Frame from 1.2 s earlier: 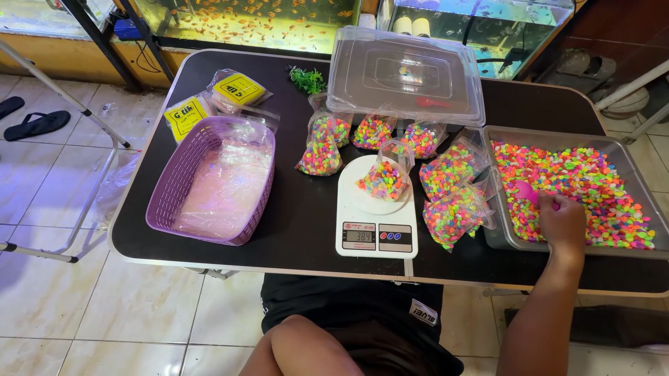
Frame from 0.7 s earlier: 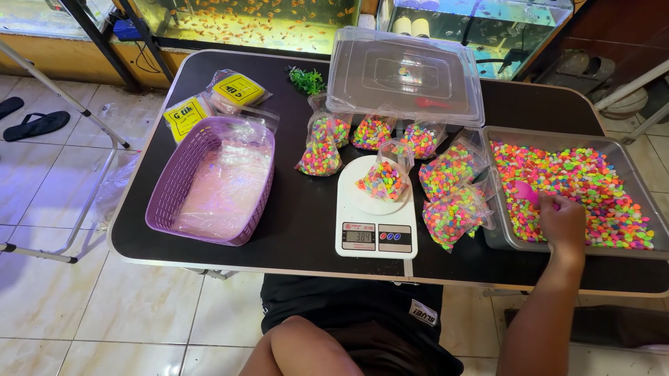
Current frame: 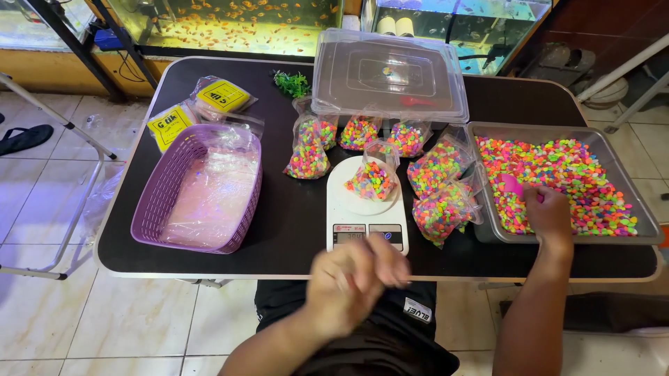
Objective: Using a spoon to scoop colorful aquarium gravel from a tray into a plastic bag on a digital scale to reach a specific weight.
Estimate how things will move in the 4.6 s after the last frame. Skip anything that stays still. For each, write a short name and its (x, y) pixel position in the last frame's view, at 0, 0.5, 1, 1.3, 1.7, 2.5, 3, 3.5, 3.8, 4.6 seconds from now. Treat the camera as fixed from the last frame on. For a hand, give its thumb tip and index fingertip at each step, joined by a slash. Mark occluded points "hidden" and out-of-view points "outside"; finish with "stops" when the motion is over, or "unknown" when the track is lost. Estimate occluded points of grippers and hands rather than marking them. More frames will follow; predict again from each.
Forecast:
pink plastic spoon: (514, 186) (516, 185) (523, 175) (488, 159) (412, 155) (442, 154) (523, 164) (509, 175) (512, 185) (521, 174)
left hand: (347, 284)/(366, 287) (301, 195)/(305, 207) (312, 203)/(302, 212) (302, 201)/(300, 212) (298, 198)/(297, 208) (296, 199)/(292, 214) (290, 199)/(290, 207) (300, 204)/(299, 204) (304, 205)/(293, 212) (302, 201)/(293, 210)
right hand: (525, 183)/(519, 203) (530, 184)/(521, 201) (539, 179)/(528, 192) (506, 161)/(499, 185) (430, 150)/(424, 165) (453, 168)/(459, 158) (532, 168)/(537, 167) (513, 178)/(515, 175) (520, 185)/(515, 191) (539, 179)/(529, 187)

